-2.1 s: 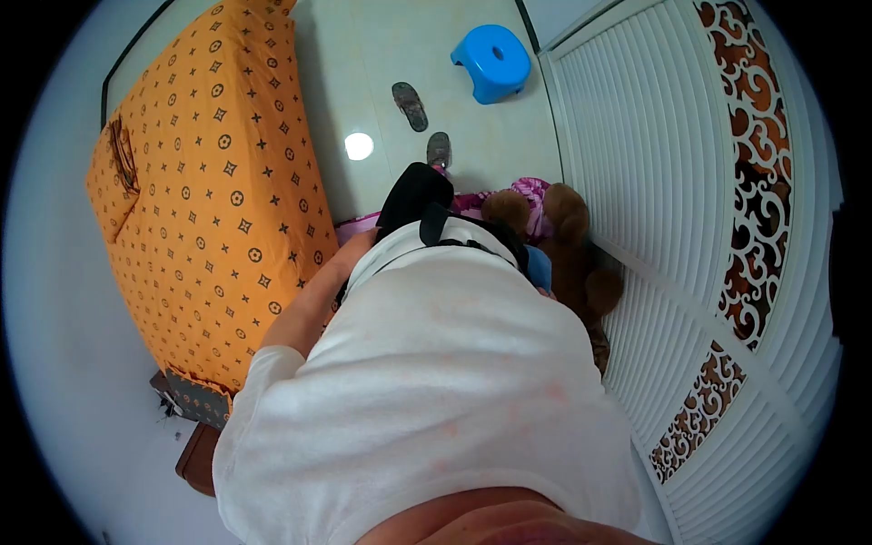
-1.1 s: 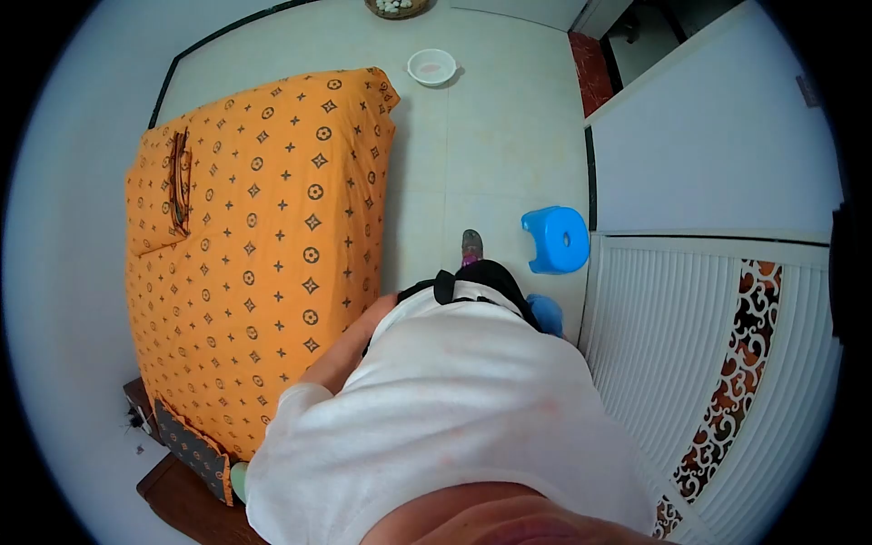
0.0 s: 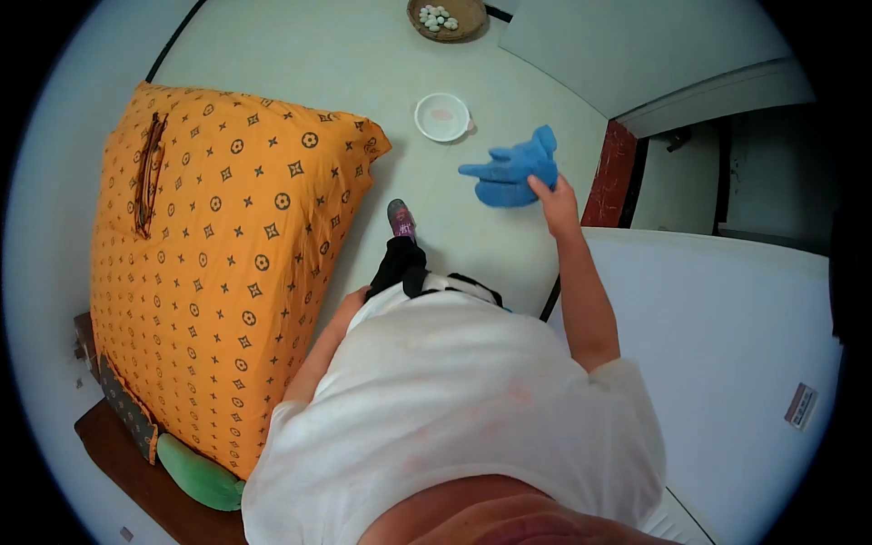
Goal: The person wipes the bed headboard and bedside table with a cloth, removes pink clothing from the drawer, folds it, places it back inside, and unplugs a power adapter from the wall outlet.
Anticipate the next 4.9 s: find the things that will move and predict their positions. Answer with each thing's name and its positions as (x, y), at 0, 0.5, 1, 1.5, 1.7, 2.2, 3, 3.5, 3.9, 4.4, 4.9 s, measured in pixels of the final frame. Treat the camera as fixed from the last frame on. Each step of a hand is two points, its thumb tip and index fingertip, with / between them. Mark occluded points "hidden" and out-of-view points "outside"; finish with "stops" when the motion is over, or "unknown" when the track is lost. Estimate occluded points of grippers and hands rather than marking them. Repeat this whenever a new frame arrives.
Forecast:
blue cleaning cloth: (514, 172) (496, 31) outside outside outside outside outside outside (101, 30) hidden hidden
left hand: (377, 303)/(373, 288) (367, 162)/(368, 158) outside outside outside outside outside (114, 15)/(117, 14) (96, 33)/(98, 32) unknown
right hand: (531, 177)/(533, 168) (531, 5)/(509, 9) outside outside outside outside outside outside unknown

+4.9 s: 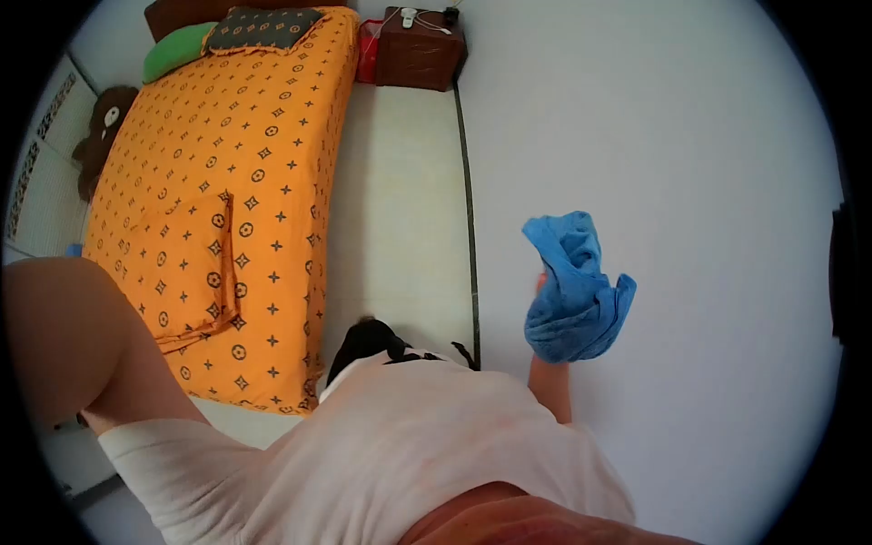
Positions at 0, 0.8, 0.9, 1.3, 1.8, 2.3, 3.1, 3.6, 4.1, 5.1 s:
blue cleaning cloth: (575, 289) (514, 46) (513, 26) (497, 7) outside outside outside outside outside outside
right hand: (519, 292)/(518, 270) (498, 42)/(496, 33) (500, 23)/(496, 15) (480, 5)/(476, 1) outside outside outside stops

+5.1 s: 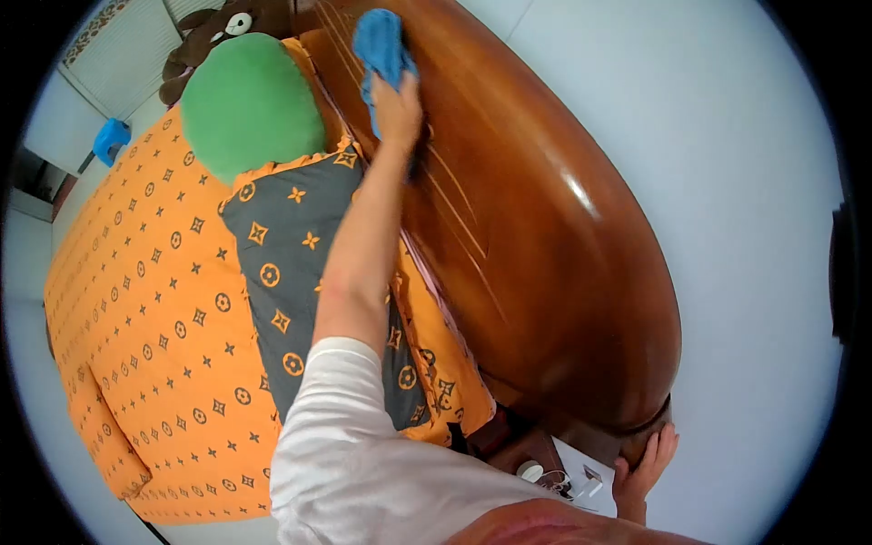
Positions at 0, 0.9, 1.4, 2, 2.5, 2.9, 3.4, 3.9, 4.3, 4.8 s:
blue cleaning cloth: (384, 57) (514, 345) (410, 200) (566, 478) (582, 480) (660, 350) (622, 221) (648, 435) (639, 447) (524, 410)
left hand: (411, 76)/(383, 65) (528, 336)/(508, 313) (434, 195)/(423, 186) (538, 478)/(582, 452) (595, 496)/(617, 467) (648, 356)/(672, 338) (639, 241)/(634, 205) (626, 460)/(647, 450) (615, 470)/(632, 471) (531, 427)/(531, 421)
right hand: (622, 457)/(655, 432) (623, 454)/(657, 433) (623, 452)/(658, 433) (626, 457)/(653, 446) (644, 486)/(675, 458) (640, 497)/(680, 455) (637, 485)/(678, 455) (607, 515)/(634, 492) (590, 524)/(609, 507) (530, 543)/(539, 532)

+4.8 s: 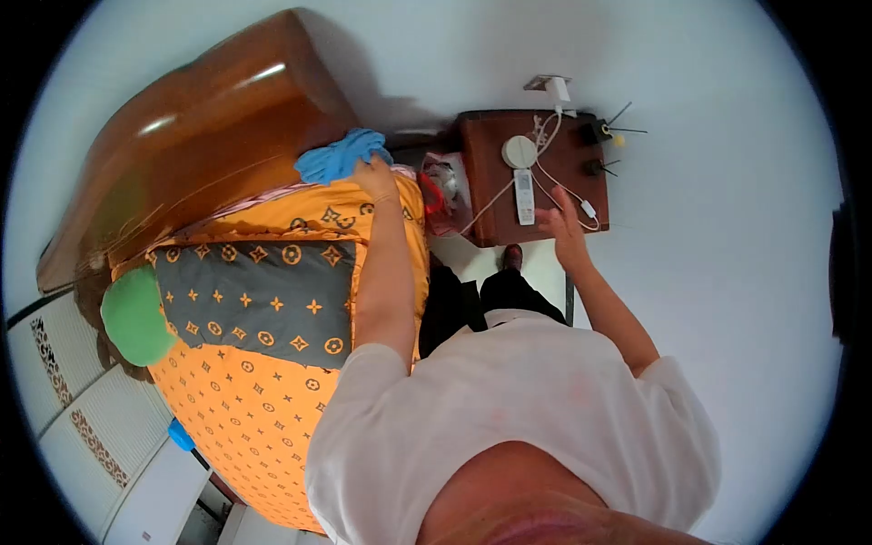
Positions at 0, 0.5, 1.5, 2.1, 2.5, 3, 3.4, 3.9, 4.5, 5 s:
blue cleaning cloth: (342, 157) (600, 223) (531, 257) (509, 216) (494, 198) (500, 177) (489, 136) (500, 143) (542, 228) (562, 228)
white remote control: (525, 196) (525, 196) (525, 196) (531, 192) (549, 183) stops
night lamp with round white base: (519, 151) (519, 151) (519, 151) (519, 151) (519, 151) (519, 146) (538, 152) (572, 205) stops
left hand: (373, 151)/(369, 148) (602, 262)/(593, 235) (532, 264)/(521, 249) (506, 229)/(506, 215) (496, 208)/(490, 200) (507, 184)/(496, 177) (497, 137)/(485, 131) (510, 148)/(498, 138) (540, 229)/(540, 219) (557, 240)/(563, 233)
right hand: (553, 211)/(557, 188) (601, 250)/(592, 216) (539, 264)/(532, 260) (531, 218)/(527, 207) (552, 209)/(552, 196) (516, 163)/(536, 126) (538, 167)/(560, 131) (569, 227)/(588, 194) (556, 226)/(591, 199) (557, 226)/(589, 201)

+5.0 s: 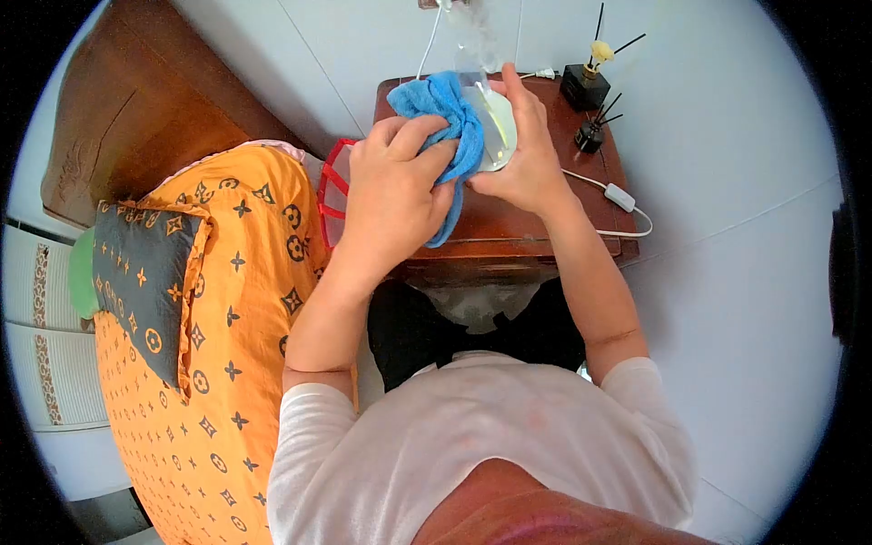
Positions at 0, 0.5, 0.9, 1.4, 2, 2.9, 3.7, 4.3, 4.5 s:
blue cleaning cloth: (440, 134) (392, 185) (407, 135) (399, 221) (401, 219) (388, 219) stops
night lamp with round white base: (488, 129) (485, 144) (482, 156) (445, 182) stops
white lamp cord with switch and plug: (620, 198) (620, 198) (620, 198) (620, 198) (621, 203) (613, 193) (612, 198) (615, 202) (630, 212)
left hand: (443, 174)/(449, 146) (357, 179)/(365, 152) (392, 119)/(399, 99) (386, 216)/(384, 200) (384, 215)/(381, 198) (372, 219)/(369, 201) (374, 223)/(368, 207) stops
right hand: (468, 170)/(507, 69) (484, 192)/(532, 78) (488, 216)/(536, 88) (443, 218)/(468, 145) (615, 208)/(628, 190) (616, 201)/(608, 186) (610, 199)/(602, 191) (617, 208)/(608, 193) (631, 223)/(622, 201)

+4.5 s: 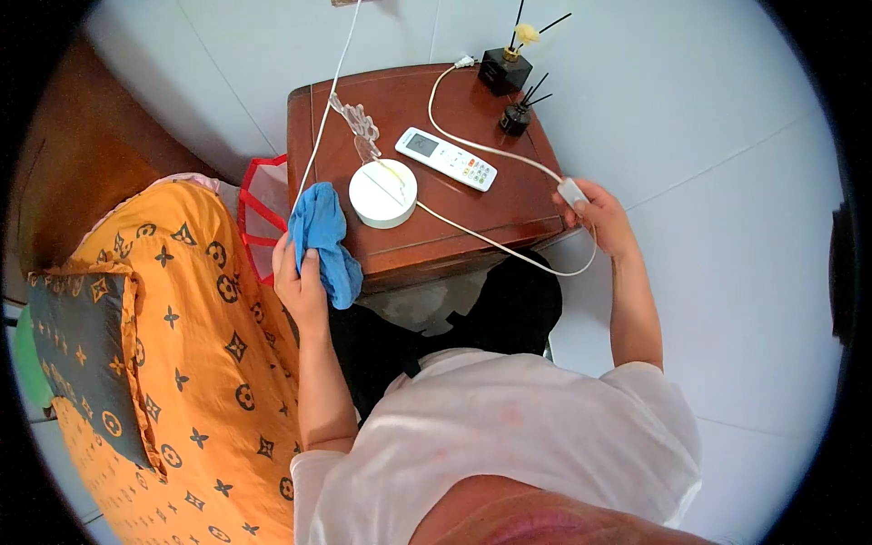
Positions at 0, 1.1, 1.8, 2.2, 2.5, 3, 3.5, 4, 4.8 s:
white lamp cord with switch and plug: (572, 195) (455, 114) (442, 131) (435, 118) (498, 130) (501, 134) (487, 127) (479, 211) (424, 116)
white power adapter with cable: hidden outside outside outside outside outside outside (331, 97) (324, 106)
right hand: (574, 205)/(561, 184) (446, 75)/(456, 58) (396, 13)/(392, 23) outside outside outside outside (339, 95)/(367, 108) outside

